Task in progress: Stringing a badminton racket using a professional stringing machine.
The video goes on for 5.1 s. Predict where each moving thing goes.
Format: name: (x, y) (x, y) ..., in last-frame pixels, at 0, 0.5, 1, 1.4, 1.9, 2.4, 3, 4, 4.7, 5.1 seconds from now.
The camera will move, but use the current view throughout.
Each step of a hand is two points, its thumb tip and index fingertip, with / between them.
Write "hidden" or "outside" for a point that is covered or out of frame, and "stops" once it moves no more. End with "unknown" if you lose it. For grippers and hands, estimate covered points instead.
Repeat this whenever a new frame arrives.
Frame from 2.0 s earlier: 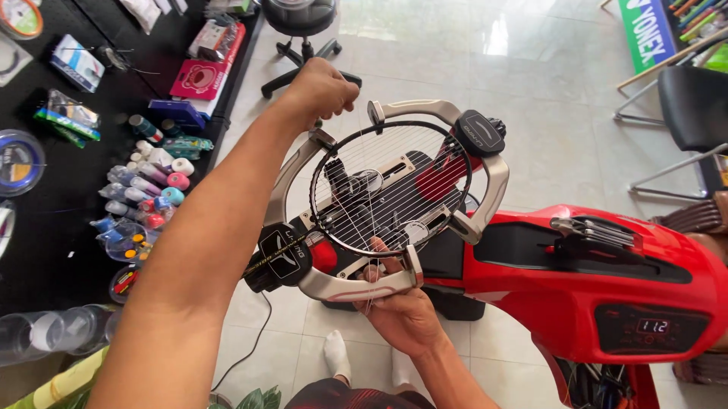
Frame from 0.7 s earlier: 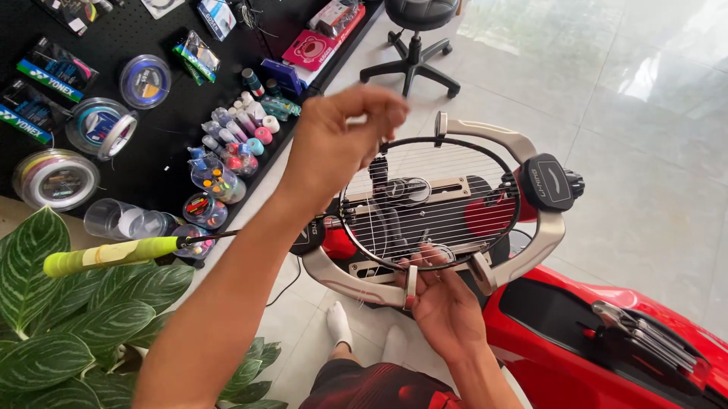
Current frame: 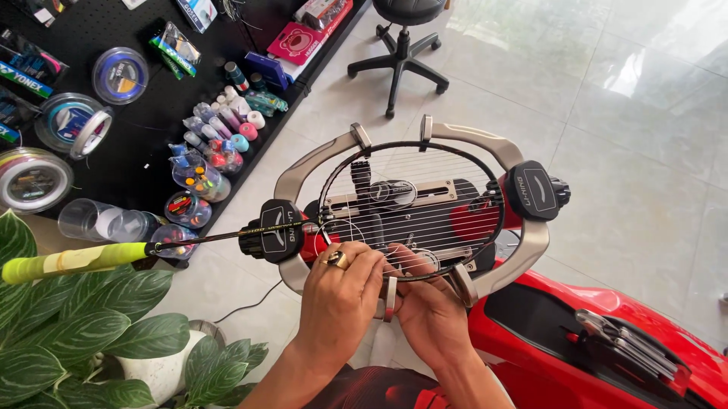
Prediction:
white racket string: (347, 231) (347, 229) (351, 228) (354, 226) (357, 226) (357, 225) (358, 224) (355, 225) (353, 218) (356, 216)
left hand: (382, 265)/(379, 258) (383, 264)/(379, 255) (378, 271)/(388, 248) (375, 277)/(397, 244) (377, 283)/(400, 239) (380, 274)/(400, 237) (372, 287)/(401, 237) (377, 284)/(398, 236) (381, 273)/(403, 225) (385, 274)/(403, 222)
right hand: (411, 280)/(395, 248) (409, 277)/(391, 245) (407, 283)/(394, 244) (408, 298)/(392, 243) (412, 300)/(399, 240) (410, 297)/(397, 235) (418, 287)/(406, 230) (420, 290)/(399, 228) (421, 273)/(392, 225) (424, 272)/(391, 223)

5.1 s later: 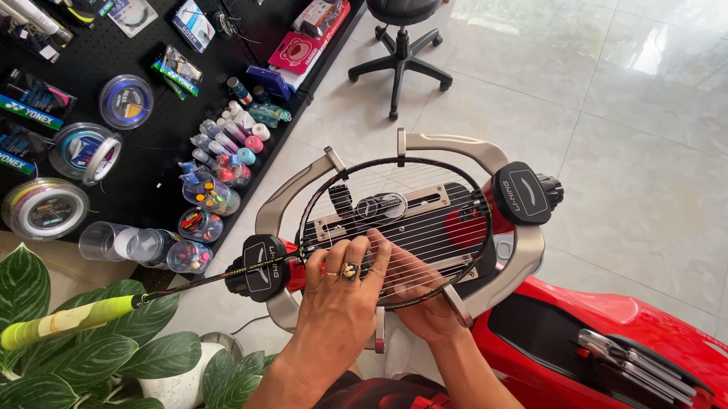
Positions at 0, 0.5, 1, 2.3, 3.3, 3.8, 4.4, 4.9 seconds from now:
white racket string: (336, 234) (337, 234) (333, 231) (367, 223) (368, 216) (369, 210) (374, 203) (374, 197)
left hand: (368, 293)/(382, 238) (368, 285)/(381, 236) (363, 278)/(378, 234) (358, 266)/(375, 222) (357, 256)/(369, 209) (370, 252)/(369, 201) (363, 245)/(367, 194) (358, 237)/(370, 192)
right hand: (406, 290)/(377, 236) (402, 297)/(375, 230) (403, 294)/(375, 233) (387, 277)/(374, 222) (382, 270)/(381, 217) (376, 266)/(378, 211) (379, 265)/(381, 209) (390, 260)/(378, 204)

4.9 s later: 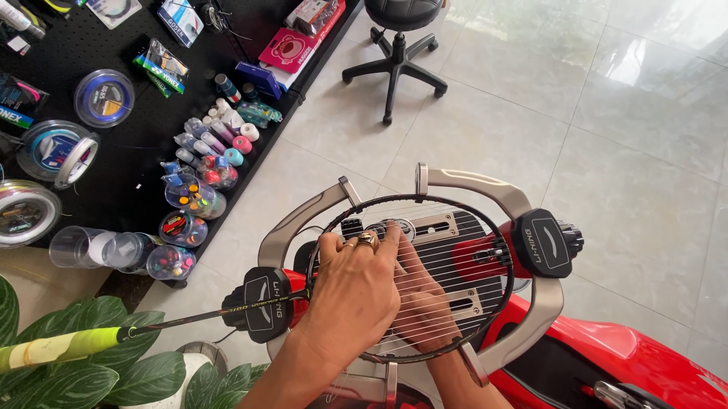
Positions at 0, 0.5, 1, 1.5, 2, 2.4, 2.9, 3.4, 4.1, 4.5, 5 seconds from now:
black badminton racket with yellow grip: (411, 277) (414, 279) (414, 281) (415, 275) (417, 272) (432, 283) (412, 301) (401, 309) (402, 272) (389, 279) (387, 265)
white racket string: (392, 228) (393, 224) (388, 219) (371, 287) (358, 290) (336, 293) (367, 294) (369, 323) (360, 329) (387, 320) (390, 316)
stringing machine turntable with silver mounting arms: (406, 277) (406, 277) (406, 277) (406, 277) (403, 285) (413, 291) (391, 329) (378, 357) (378, 311) (367, 325) (367, 301)
left hand: (377, 275)/(389, 224) (387, 279)/(388, 218) (390, 270)/(383, 216) (368, 211)/(371, 216) (325, 192)/(317, 188) (241, 209)/(240, 203) (280, 175)/(289, 182) (266, 194)/(280, 197) (259, 257)/(263, 253) (285, 244)/(284, 241) (319, 315)/(327, 292)
right hand: (410, 299)/(392, 231) (392, 296)/(395, 225) (389, 276)/(391, 219) (403, 293)/(387, 217) (394, 288)/(389, 230) (461, 393)/(455, 374) (411, 396)/(429, 373) (437, 405)/(462, 390) (451, 364)/(462, 371) (476, 348)/(490, 359) (472, 348)/(483, 353)

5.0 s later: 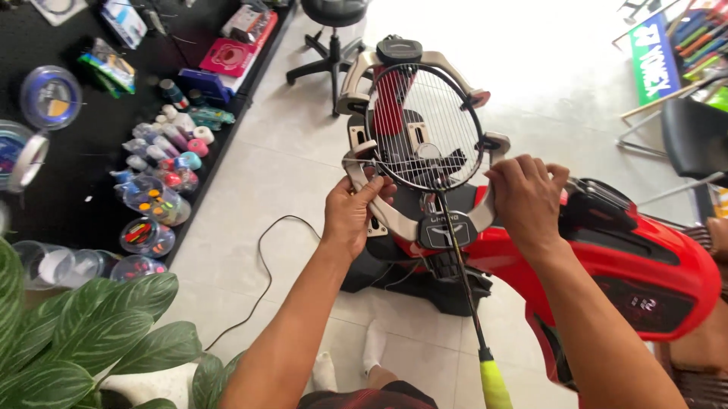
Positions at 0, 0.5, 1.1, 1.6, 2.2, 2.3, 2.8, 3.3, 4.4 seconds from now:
black badminton racket with yellow grip: (424, 127) (417, 133) (415, 135) (418, 135) (423, 138) (422, 138) (416, 135) (409, 134) (400, 140)
white racket string: (430, 168) (421, 174) (420, 175) (423, 177) (431, 178) (432, 178) (502, 189) (517, 198) (500, 206)
left hand: (378, 180)/(376, 172) (379, 189)/(375, 180) (384, 189)/(380, 184) (384, 191)/(381, 186) (390, 193)/(385, 187) (391, 193)/(386, 188) (387, 195)/(384, 195) (380, 197)/(373, 198) (376, 204)/(373, 204)
right hand: (488, 172)/(496, 172) (490, 175)/(495, 174) (491, 169)/(493, 167) (490, 173)/(493, 170) (493, 176)/(497, 173) (493, 177)/(498, 174) (542, 198)/(541, 207) (560, 218)/(560, 224) (523, 215)/(526, 200)

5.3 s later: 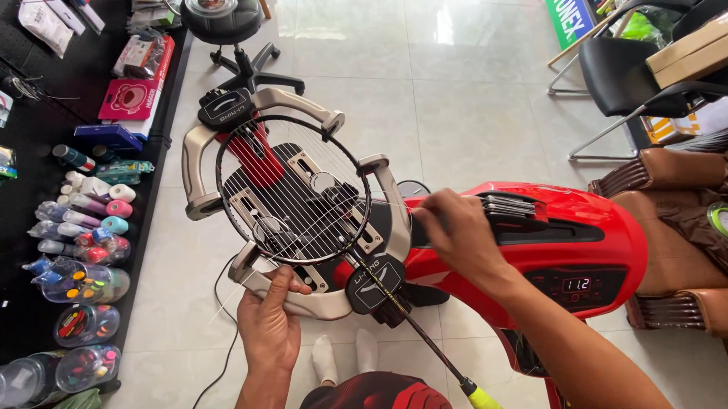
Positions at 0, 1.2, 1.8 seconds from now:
black badminton racket with yellow grip: (293, 190) (270, 187) (271, 187)
stringing machine turntable with silver mounting arms: (298, 202) (282, 199) (283, 200)
left hand: (283, 271)/(281, 274) (271, 270)/(272, 276) (268, 270)/(269, 275)
right hand: (417, 213)/(423, 210) (541, 204)/(543, 214) (541, 202)/(542, 212)

